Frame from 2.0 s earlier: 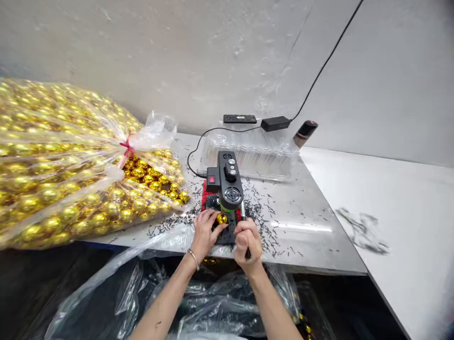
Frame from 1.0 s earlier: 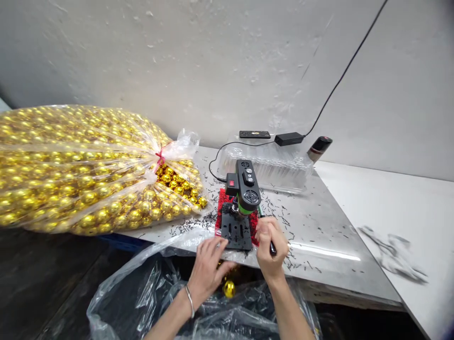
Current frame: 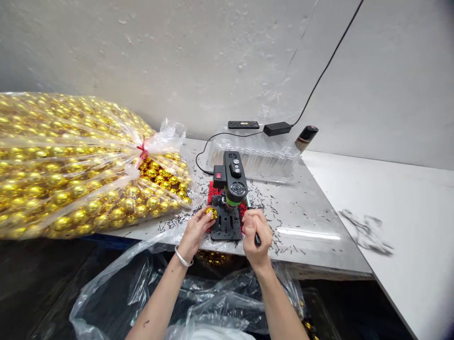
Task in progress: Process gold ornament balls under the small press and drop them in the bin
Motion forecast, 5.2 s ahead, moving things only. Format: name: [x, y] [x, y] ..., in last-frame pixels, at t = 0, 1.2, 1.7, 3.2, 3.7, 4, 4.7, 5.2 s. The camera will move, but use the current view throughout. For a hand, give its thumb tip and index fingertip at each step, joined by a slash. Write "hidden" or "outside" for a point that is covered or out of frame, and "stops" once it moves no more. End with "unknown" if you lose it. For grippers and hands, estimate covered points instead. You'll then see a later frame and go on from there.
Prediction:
black press lever handle: [257, 240] [249, 243] [264, 234] [257, 239] [256, 240] [256, 241] [245, 243] [260, 237]
gold ornament ball: [211, 213] [227, 216] [226, 224] hidden hidden hidden hidden hidden
gold ornament ball: [187, 201] [187, 201] [187, 201] [210, 212] [223, 216] [227, 217] [227, 218] [223, 259]
left hand: [212, 211]/[212, 206] [230, 220]/[227, 211] [229, 232]/[228, 219] [211, 210]/[211, 203] [226, 220]/[225, 210] [229, 221]/[227, 211] [230, 222]/[228, 211] [227, 258]/[225, 238]
right hand: [250, 220]/[244, 234] [245, 231]/[238, 236] [255, 213]/[250, 229] [250, 221]/[245, 234] [249, 221]/[243, 230] [250, 222]/[244, 233] [243, 232]/[237, 238] [252, 217]/[246, 230]

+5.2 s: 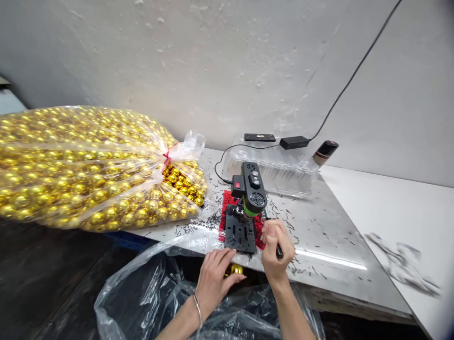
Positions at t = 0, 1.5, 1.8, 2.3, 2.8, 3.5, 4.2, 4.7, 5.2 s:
black press lever handle: [279, 251] [286, 241] [287, 239] [284, 244] [282, 247] [282, 248] [280, 250] [267, 257] [284, 247]
gold ornament ball: [199, 201] [228, 220] [235, 222] [239, 225] [238, 228] stops
left hand: [241, 270]/[239, 248] [232, 220]/[229, 213] [239, 224]/[233, 217] [240, 230]/[239, 220] [240, 231]/[236, 222] [242, 231]/[241, 222] [244, 230]/[242, 222] [244, 232]/[241, 223] [244, 235]/[241, 225]
right hand: [271, 229]/[264, 243] [275, 218]/[272, 237] [276, 215]/[271, 232] [273, 221]/[271, 240] [272, 225]/[268, 242] [273, 227]/[267, 243] [271, 228]/[264, 240] [264, 243]/[257, 248] [272, 226]/[268, 241]

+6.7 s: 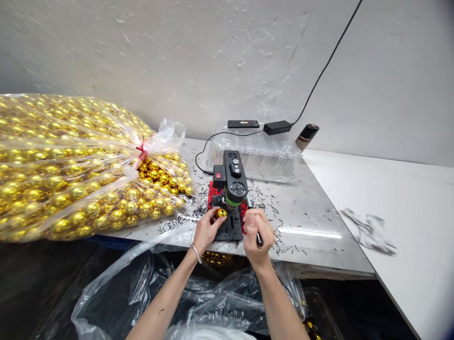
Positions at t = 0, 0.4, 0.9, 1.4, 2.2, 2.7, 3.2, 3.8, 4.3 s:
black press lever handle: [259, 239] [257, 240] [251, 244] [264, 230] [257, 239] [257, 240] [257, 240] [256, 242] [250, 244]
gold ornament ball: [188, 191] [188, 191] [188, 191] [188, 191] [190, 190] [213, 214] [223, 215] [228, 216] [228, 216]
left hand: [224, 217]/[222, 209] [229, 221]/[227, 212] [229, 221]/[227, 212] [226, 225]/[224, 215] [193, 194]/[195, 190] [215, 212]/[215, 208] [227, 220]/[224, 211] [229, 220]/[228, 211] [230, 220]/[228, 212]
right hand: [251, 220]/[246, 233] [250, 221]/[245, 235] [248, 231]/[239, 236] [254, 211]/[249, 227] [250, 220]/[245, 234] [250, 220]/[244, 232] [249, 221]/[243, 230] [249, 224]/[242, 234] [247, 232]/[239, 236]

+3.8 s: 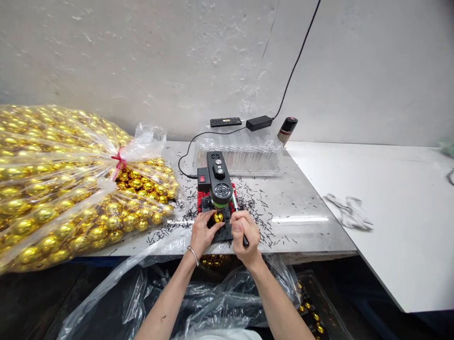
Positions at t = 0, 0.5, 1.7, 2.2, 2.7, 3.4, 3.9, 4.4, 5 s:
black press lever handle: [245, 241] [241, 243] [246, 238] [248, 237] [247, 239] [246, 240] [241, 243] [253, 225] [248, 237]
gold ornament ball: hidden hidden hidden [203, 220] [215, 214] [218, 217] [219, 217] [216, 221] hidden
gold ornament ball: hidden hidden hidden [167, 201] [167, 201] [167, 201] [167, 201] [167, 201] [181, 208]
left hand: [220, 220]/[219, 212] [221, 221]/[218, 213] [177, 198]/[181, 194] [204, 217]/[204, 215] [217, 217]/[216, 211] [220, 220]/[218, 212] [220, 221]/[219, 213] [219, 226]/[217, 215] [172, 201]/[177, 199]
right hand: [237, 224]/[231, 235] [236, 232]/[230, 236] [237, 220]/[231, 233] [239, 218]/[234, 234] [237, 220]/[234, 235] [236, 223]/[233, 236] [237, 231]/[230, 237] [239, 206]/[238, 224] [237, 217]/[235, 233]

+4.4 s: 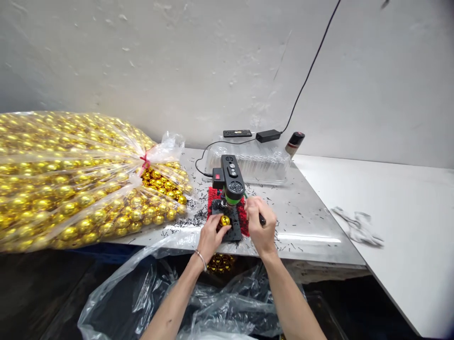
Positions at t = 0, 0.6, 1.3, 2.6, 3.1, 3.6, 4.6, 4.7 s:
black press lever handle: [262, 220] [257, 231] [257, 232] [258, 229] [257, 230] [255, 234] [263, 219] [262, 221]
gold ornament ball: [182, 199] [194, 206] [211, 215] [224, 219] [224, 218] [227, 218] [224, 225] [224, 241]
left hand: [228, 226]/[226, 216] [185, 200]/[190, 199] [211, 214]/[213, 219] [225, 223]/[224, 214] [227, 222]/[225, 214] [230, 223]/[227, 214] [227, 231]/[225, 219] [228, 249]/[226, 233]
right hand: [250, 203]/[249, 219] [247, 214]/[245, 227] [248, 216]/[243, 227] [247, 212]/[245, 223] [248, 213]/[244, 223] [247, 219]/[242, 228] [251, 202]/[248, 218] [250, 203]/[249, 219]

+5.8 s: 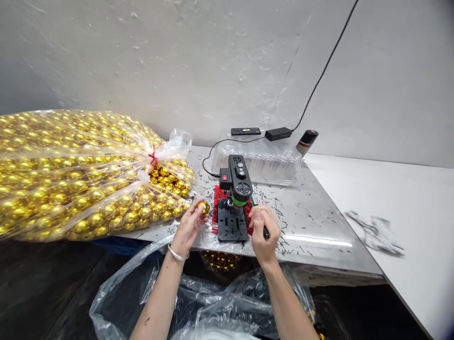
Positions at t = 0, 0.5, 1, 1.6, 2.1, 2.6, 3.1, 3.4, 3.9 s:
black press lever handle: [265, 232] [264, 233] [262, 237] [250, 239] [266, 233] [263, 235] stops
gold ornament ball: [204, 207] [229, 216] [232, 218] [233, 218] [230, 248] hidden hidden hidden hidden
gold ornament ball: hidden hidden hidden hidden hidden hidden hidden [190, 191] [229, 219]
left hand: [203, 205]/[203, 199] [232, 218]/[229, 211] [234, 221]/[232, 214] [235, 222]/[232, 214] [233, 253]/[230, 235] [188, 192]/[192, 195] [194, 189]/[193, 190] [196, 192]/[193, 186] [231, 221]/[230, 213]
right hand: [257, 214]/[253, 228] [256, 215]/[252, 228] [255, 219]/[250, 230] [247, 230]/[243, 236] [258, 214]/[253, 226] [255, 218]/[251, 230] stops

